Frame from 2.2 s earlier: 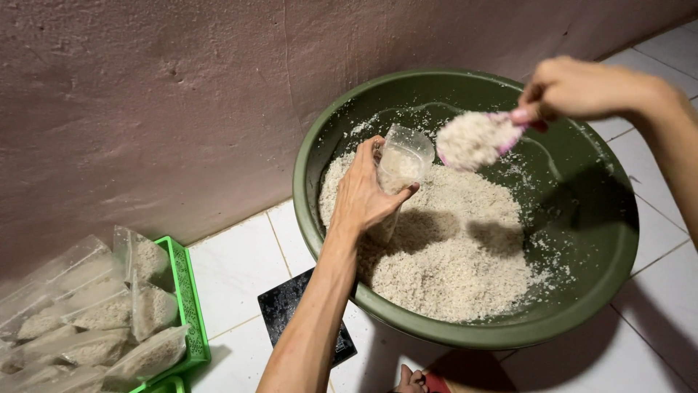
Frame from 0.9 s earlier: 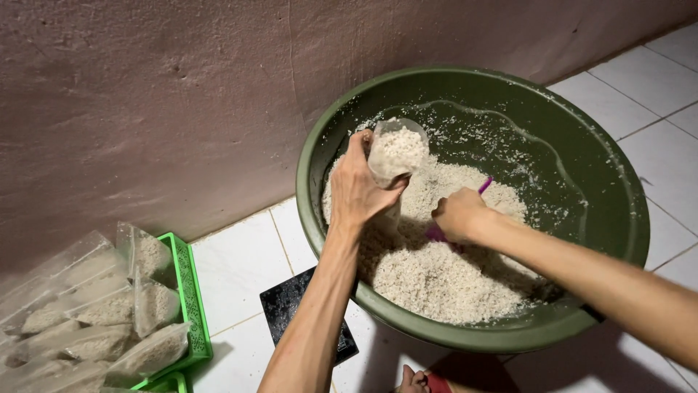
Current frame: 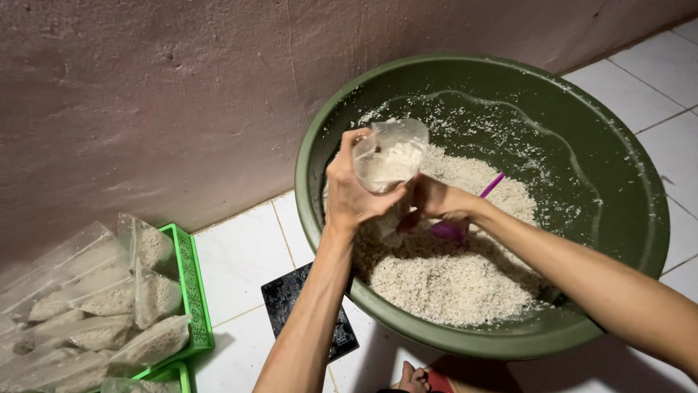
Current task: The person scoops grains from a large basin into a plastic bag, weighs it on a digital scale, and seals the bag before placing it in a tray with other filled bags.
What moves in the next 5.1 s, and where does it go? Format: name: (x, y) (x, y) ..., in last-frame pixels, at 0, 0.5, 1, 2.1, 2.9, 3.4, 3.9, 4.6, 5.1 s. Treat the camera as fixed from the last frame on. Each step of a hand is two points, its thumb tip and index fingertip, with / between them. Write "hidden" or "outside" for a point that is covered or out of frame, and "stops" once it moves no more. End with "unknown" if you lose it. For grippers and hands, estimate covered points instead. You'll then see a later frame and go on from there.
clear plastic bag of grains: (390, 169) (416, 150) (413, 155) (407, 132) (412, 137) (417, 149) (416, 145) (406, 127) (423, 146)
purple plastic scoop: (452, 226) (452, 226) (452, 226) (452, 231) (485, 192) (508, 96) (507, 76) (456, 202) (456, 202)
left hand: (410, 186)/(374, 138) (367, 157)/(356, 111) (373, 145)/(367, 125) (411, 188)/(383, 136) (399, 190)/(377, 137) (392, 194)/(382, 144) (407, 191)/(383, 144) (426, 187)/(386, 124) (414, 160)/(377, 115)
right hand: (393, 239)/(385, 210) (390, 214)/(394, 199) (404, 192)/(407, 153) (469, 218)/(472, 215) (529, 179)/(545, 184) (551, 71)/(593, 84) (528, 5)/(574, 43) (411, 211)/(409, 142) (408, 195)/(413, 159)

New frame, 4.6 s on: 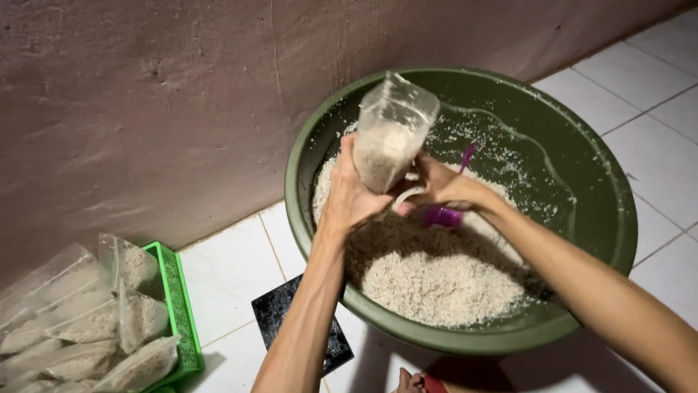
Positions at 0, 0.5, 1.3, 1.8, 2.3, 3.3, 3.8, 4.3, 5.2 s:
clear plastic bag of grains: (393, 136) (409, 154) (394, 168) (398, 205) (444, 165) (433, 129) (424, 128) (439, 118) (443, 117)
left hand: (415, 193)/(373, 134) (403, 168)/(364, 126) (375, 154)/(372, 141) (378, 185)/(386, 186) (382, 184)/(368, 201) (433, 194)/(409, 165) (418, 179)/(383, 158) (368, 160)/(379, 153) (375, 187)/(365, 152)
right hand: (401, 217)/(395, 151) (397, 202)/(400, 167) (385, 202)/(387, 133) (439, 201)/(390, 175) (443, 203)/(436, 157) (419, 193)/(423, 138) (392, 204)/(423, 153) (404, 174)/(434, 123) (415, 150)/(432, 142)

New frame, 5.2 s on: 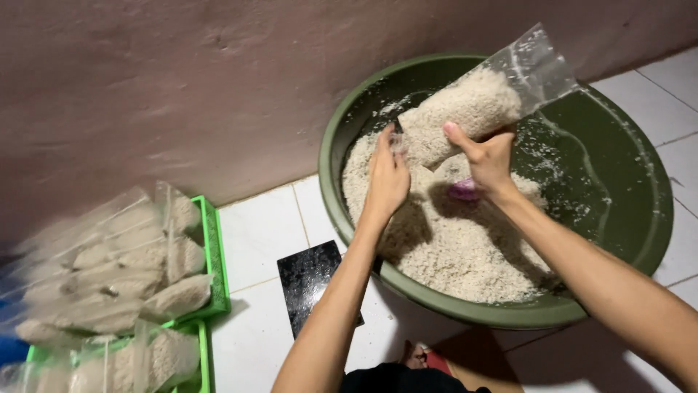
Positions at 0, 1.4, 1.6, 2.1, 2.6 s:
clear plastic bag of grains: (478, 100) (302, 275) (307, 280) stops
left hand: (401, 161)/(397, 127) (318, 316)/(284, 276) (320, 316)/(290, 276) (307, 325)/(288, 282) (290, 320)/(282, 288)
right hand: (446, 131)/(464, 126) (291, 310)/(299, 275) (293, 310)/(301, 276) (338, 315)/(326, 268) (355, 305)/(343, 272)

